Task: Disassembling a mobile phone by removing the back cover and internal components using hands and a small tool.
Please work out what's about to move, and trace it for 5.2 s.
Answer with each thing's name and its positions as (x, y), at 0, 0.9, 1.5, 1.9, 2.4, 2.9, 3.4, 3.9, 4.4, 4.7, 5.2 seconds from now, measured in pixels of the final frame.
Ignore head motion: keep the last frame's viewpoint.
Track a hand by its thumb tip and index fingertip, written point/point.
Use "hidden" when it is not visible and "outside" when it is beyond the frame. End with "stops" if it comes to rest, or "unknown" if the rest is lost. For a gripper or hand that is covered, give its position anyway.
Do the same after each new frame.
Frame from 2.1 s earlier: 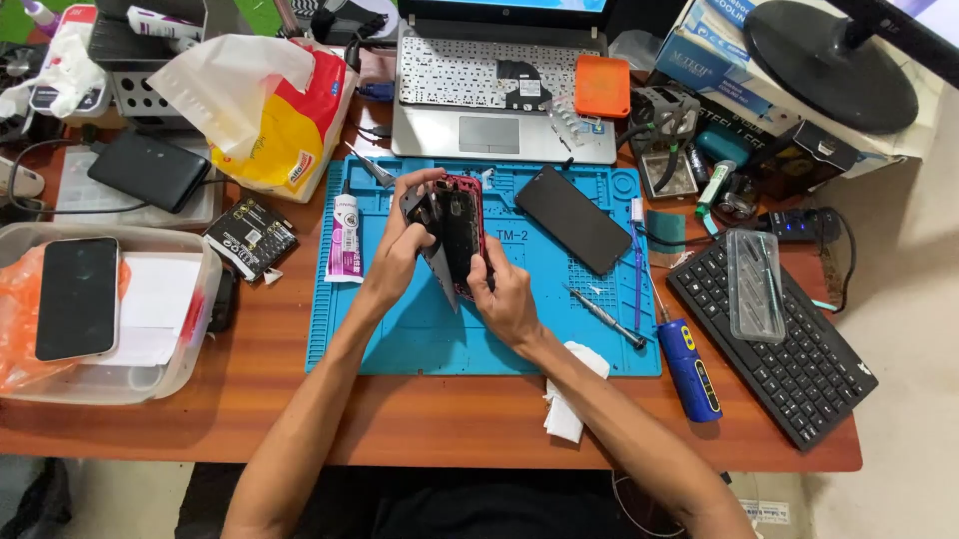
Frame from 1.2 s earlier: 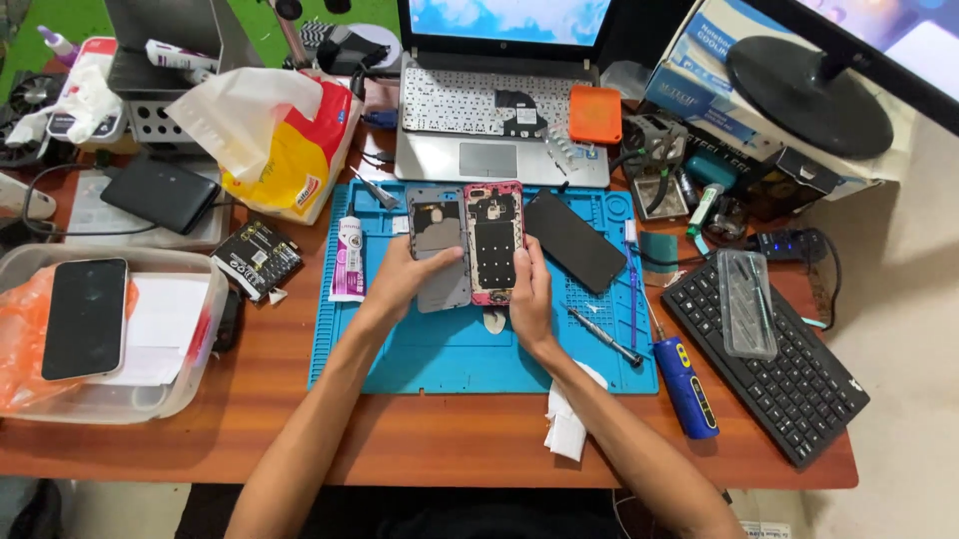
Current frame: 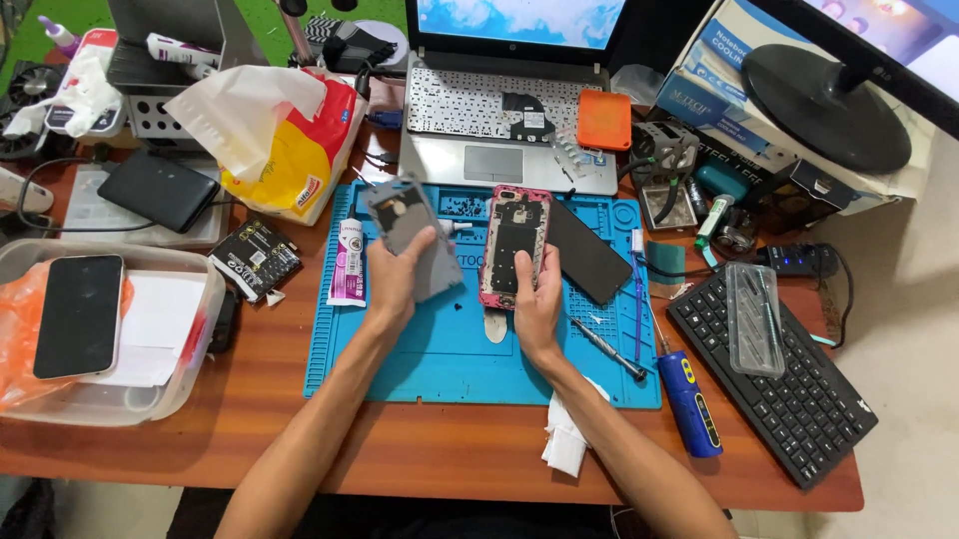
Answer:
gray phone inner frame: (412, 238) (341, 212) (381, 222) (414, 250) (426, 258) (437, 256) (483, 278) (544, 296) (571, 301) (480, 272) (475, 280)
pink phone body: (515, 247) (509, 255) (501, 255) (491, 254) (488, 254) (492, 256) (496, 231) stops
blue electric rotary tool: (689, 403) (689, 403) (689, 403) (689, 403) (689, 403) (689, 403) (689, 403) (683, 389) (685, 379) (626, 325) (546, 300)
left hand: (451, 219)/(435, 224) (368, 187)/(343, 192) (398, 203)/(390, 195) (438, 232)/(428, 223) (452, 254)/(450, 237) (471, 248)/(459, 243) (506, 268)/(508, 261) (560, 295)/(577, 277) (592, 293)/(606, 283) (459, 229)/(515, 246) (485, 289)/(478, 274)
right hand: (521, 251)/(513, 248) (519, 264)/(527, 236) (499, 273)/(527, 229) (491, 273)/(519, 234) (488, 275)/(509, 233) (493, 275)/(507, 237) (570, 301)/(573, 264) (666, 404)/(697, 367) (676, 399)/(695, 378) (598, 336)/(622, 307) (505, 295)/(522, 284)

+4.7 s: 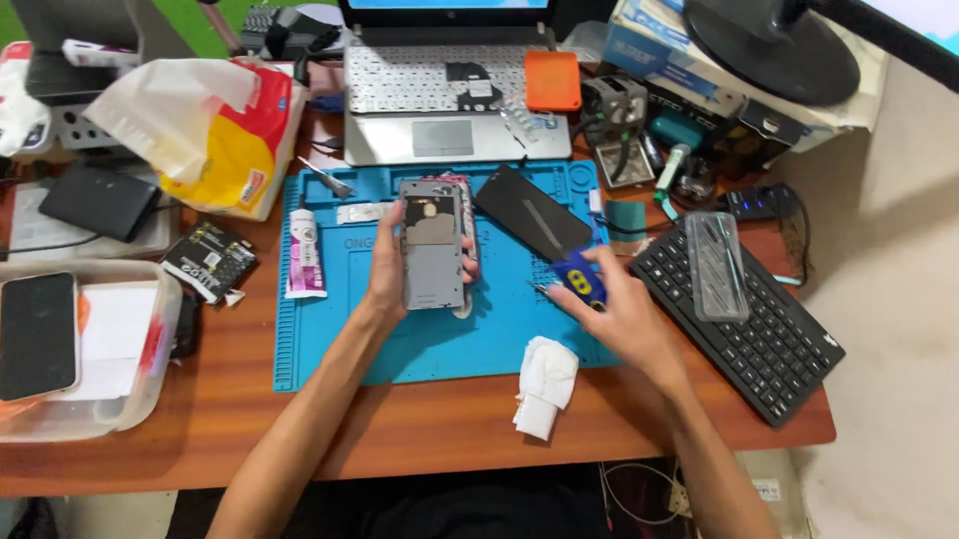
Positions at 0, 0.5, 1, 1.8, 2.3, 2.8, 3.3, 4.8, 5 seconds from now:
gray phone inner frame: (433, 244) (429, 253) (450, 263) (455, 260) (433, 259) stops
blue electric rotary tool: (583, 281) (499, 266) (512, 260) (515, 260) (481, 274) (464, 325) stops
left hand: (404, 202)/(467, 215) (438, 261)/(433, 247) (455, 283)/(485, 254) (456, 274)/(481, 251) (426, 226)/(463, 224) (423, 224)/(450, 231) (423, 223)/(452, 230) (425, 224)/(454, 230) (432, 222)/(456, 232)
right hand: (555, 295)/(579, 264) (459, 264)/(476, 252) (471, 257)/(496, 244) (487, 261)/(501, 250) (478, 284)/(476, 228) (436, 155)/(450, 118) (430, 155)/(448, 132) (437, 159)/(455, 119) (438, 157)/(457, 130)

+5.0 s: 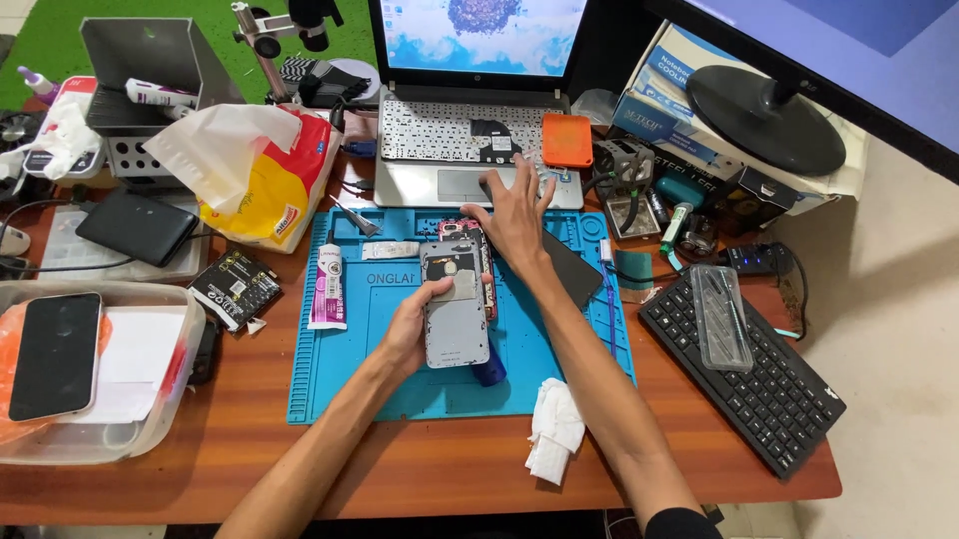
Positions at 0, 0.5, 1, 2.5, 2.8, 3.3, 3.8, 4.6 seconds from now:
gray phone inner frame: (454, 302) (454, 302) (454, 303) (458, 307) (455, 304) (433, 291) (442, 297) (424, 280)
blue electric rotary tool: (490, 367) (490, 367) (490, 367) (490, 367) (490, 367) (489, 359) (487, 352) (532, 318)
left hand: (464, 267)/(482, 277) (463, 266)/(479, 279) (464, 266)/(479, 284) (453, 283)/(466, 286) (462, 271)/(480, 280) (432, 268)/(457, 255) (434, 271)/(468, 261) (395, 245)/(465, 258)
right hand: (462, 206)/(482, 182) (463, 205)/(477, 183) (463, 206)/(483, 186) (464, 336)/(450, 258) (492, 402)/(479, 347) (462, 351)/(437, 340) (460, 329)/(467, 280) (513, 325)/(516, 328)

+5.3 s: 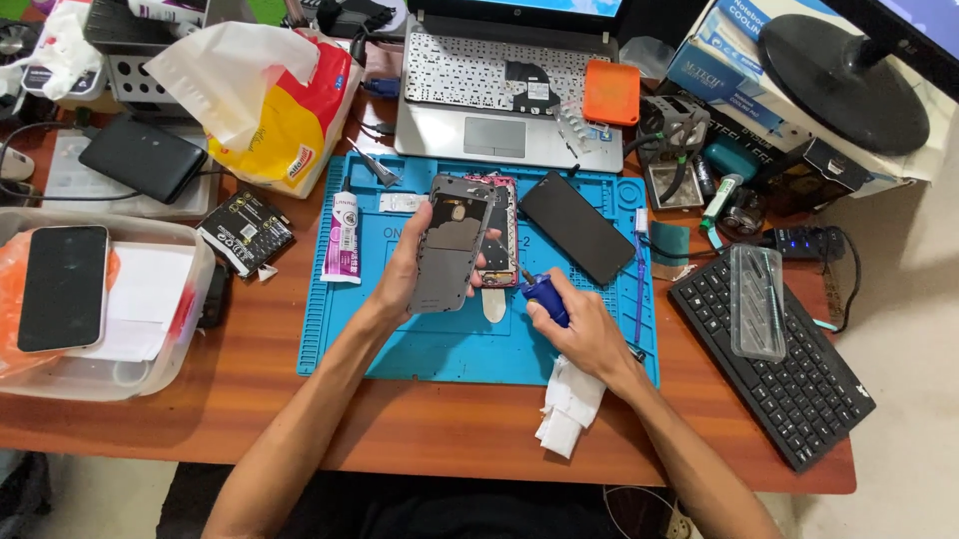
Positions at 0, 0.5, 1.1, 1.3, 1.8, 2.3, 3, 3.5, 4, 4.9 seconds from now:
blue electric rotary tool: (548, 301) (553, 299) (551, 298) (552, 296) (549, 300) (538, 319) stops
left hand: (420, 201)/(492, 232) (415, 202)/(486, 222) (420, 202)/(495, 229) (408, 199)/(496, 230) (444, 214)/(505, 244) (443, 228)/(492, 227) stops
right hand: (528, 306)/(537, 301) (535, 303)/(540, 290) (534, 303)/(538, 285) (537, 299)/(542, 281) (530, 311)/(538, 281) (526, 262)/(531, 262) (470, 156)/(491, 147) (471, 152)/(493, 135) (469, 150)/(498, 138) (478, 146)/(509, 135)

